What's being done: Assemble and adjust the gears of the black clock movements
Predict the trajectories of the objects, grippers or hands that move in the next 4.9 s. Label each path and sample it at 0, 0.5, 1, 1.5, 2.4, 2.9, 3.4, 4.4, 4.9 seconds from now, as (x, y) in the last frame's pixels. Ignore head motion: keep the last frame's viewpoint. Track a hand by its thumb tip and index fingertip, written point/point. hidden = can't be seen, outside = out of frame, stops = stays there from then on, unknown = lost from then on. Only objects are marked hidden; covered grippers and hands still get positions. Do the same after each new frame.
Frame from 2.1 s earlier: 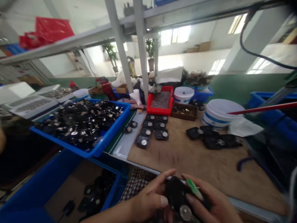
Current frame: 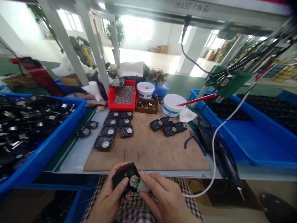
black clock movement housing with gears: (125, 177) (126, 179) (126, 177) (128, 177) (132, 180) (129, 176) (128, 177) (123, 199) (120, 202)
green-tipped test plug with white cable: (145, 187) (147, 188) (149, 187) (149, 184) (153, 181) (155, 179) (147, 183) (162, 153) (162, 153)
black cover plate with silver motor: (130, 180) (131, 180) (131, 179) (133, 179) (137, 182) (134, 178) (132, 177) hidden hidden
left hand: (128, 176)/(125, 166) (127, 178)/(127, 166) (129, 178)/(127, 165) (131, 179)/(129, 166) (134, 183)/(133, 170) (132, 177)/(131, 167) (129, 175)/(129, 165) (127, 179)/(135, 179) (124, 183)/(133, 186)
right hand: (145, 191)/(139, 174) (145, 191)/(140, 179) (143, 188)/(139, 184) (146, 181)/(147, 197) unknown

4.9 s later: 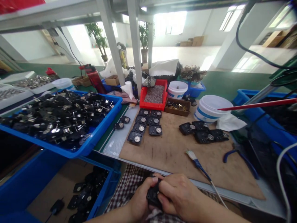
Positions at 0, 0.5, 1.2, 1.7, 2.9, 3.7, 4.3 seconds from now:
black clock movement housing with gears: (154, 194) (152, 187) (144, 176) (140, 166) (145, 169) (173, 185) (167, 184)
green-tipped test plug with white cable: (195, 160) (195, 160) (195, 160) (195, 160) (195, 160) (195, 160) (198, 169)
black cover plate with silver motor: hidden (154, 188) (156, 143) (121, 138) (113, 140) stops
black cover plate with silver motor: (120, 125) (120, 125) (120, 125) (120, 125) (169, 154) (176, 189) (170, 186)
left hand: (157, 178)/(164, 184) (147, 166)/(165, 179) (137, 160)/(150, 166) (141, 167)/(147, 162) (138, 157)/(151, 159) (171, 183)/(175, 175) (172, 190)/(168, 172)
right hand: (159, 195)/(162, 201) (157, 197)/(161, 199) (156, 133)/(160, 147) (118, 138)/(123, 140) (171, 158)/(171, 158) (177, 198)/(176, 192) (194, 169)/(189, 161)

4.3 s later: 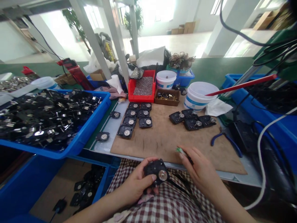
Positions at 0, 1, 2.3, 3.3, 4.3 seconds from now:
black clock movement housing with gears: (155, 172) (154, 169) (160, 174) (154, 171) (151, 166)
green-tipped test plug with white cable: (184, 155) (172, 180) (176, 182) (179, 174) (170, 177)
black cover plate with silver motor: (159, 173) (158, 171) (161, 177) (157, 173) (155, 168)
left hand: (159, 177)/(157, 161) (157, 172)/(156, 159) (157, 179)/(166, 172) (154, 169)/(155, 160) (152, 164)/(152, 155)
right hand: (180, 155)/(176, 148) (172, 183)/(166, 168) (172, 179)/(163, 170) (175, 178)/(171, 158) (169, 179)/(164, 167)

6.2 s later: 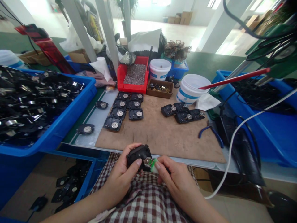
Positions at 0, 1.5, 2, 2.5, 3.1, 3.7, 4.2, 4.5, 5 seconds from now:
black clock movement housing with gears: (139, 157) (130, 165) (108, 165) (101, 152) (98, 146) (89, 146) (111, 152) (124, 159) (133, 168)
green-tipped test plug with white cable: (159, 167) (167, 143) stops
black cover plate with silver motor: (143, 159) hidden (115, 163) (99, 115) (92, 119) stops
left hand: (141, 157)/(140, 147) (127, 158)/(136, 163) (104, 148)/(121, 153) (88, 142)/(110, 141) (94, 146)/(106, 140) (74, 138)/(97, 135) (99, 142)/(118, 140) (114, 148)/(129, 144) (123, 156)/(137, 151)

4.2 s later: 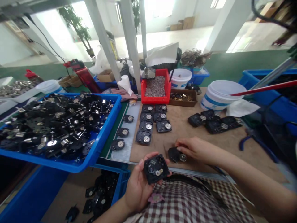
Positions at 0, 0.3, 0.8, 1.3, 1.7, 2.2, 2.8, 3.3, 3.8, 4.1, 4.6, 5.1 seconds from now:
black clock movement housing with gears: (156, 168) (173, 178) (186, 189) (186, 186) (188, 185) (176, 179) (177, 185) (180, 190) (179, 187) (179, 186) (181, 186) (205, 219)
black cover plate with silver motor: (176, 155) (174, 150) (174, 150) (174, 150) (174, 150) (174, 150) (187, 176) (180, 191) (180, 190) (180, 190) (181, 190) hidden
left hand: (145, 159)/(157, 155) (161, 165)/(172, 160) (173, 175)/(184, 168) (175, 178)/(185, 167) (175, 177)/(181, 164) (164, 169)/(171, 160) (165, 170)/(175, 171) (177, 181)/(181, 179) (185, 191)/(181, 179) (184, 191)/(181, 179) (185, 196)/(182, 179) outside
right hand: (180, 146)/(179, 150) (196, 175)/(184, 173) (208, 203)/(194, 199) (194, 191)/(203, 199) (203, 177)/(206, 177) (209, 152)/(207, 146) (197, 185)/(193, 176) (193, 202)/(185, 197) (194, 200)/(187, 198) (194, 199)/(188, 198) (194, 199)/(188, 200) (244, 219)/(238, 214)

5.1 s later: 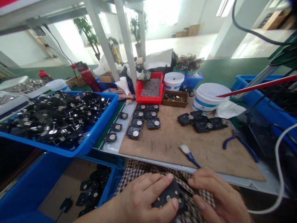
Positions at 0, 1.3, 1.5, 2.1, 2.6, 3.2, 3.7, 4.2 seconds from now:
black clock movement housing with gears: (169, 198) (171, 201) (165, 182) (165, 182) (155, 167) (155, 168) (155, 168) (159, 170)
green-tipped test plug with white cable: (187, 152) (187, 152) (187, 152) (187, 152) (187, 151) (174, 179) (174, 178) (179, 170)
black cover plate with silver motor: hidden hidden (169, 188) (168, 188) (159, 169) (159, 170) (158, 169) (164, 175)
left hand: (164, 204)/(174, 203) (170, 208)/(185, 191) (160, 192)/(167, 174) (158, 193)/(169, 174) (156, 170)/(155, 158) (157, 171)/(156, 158) (157, 170)/(155, 157) (160, 176)/(160, 161)
right hand: (195, 194)/(189, 190) (187, 200)/(175, 193) (178, 195)/(171, 176) (176, 187)/(171, 182) (183, 150)/(180, 148) (172, 182)/(167, 168) (172, 181)/(166, 168) (167, 180)/(168, 172)

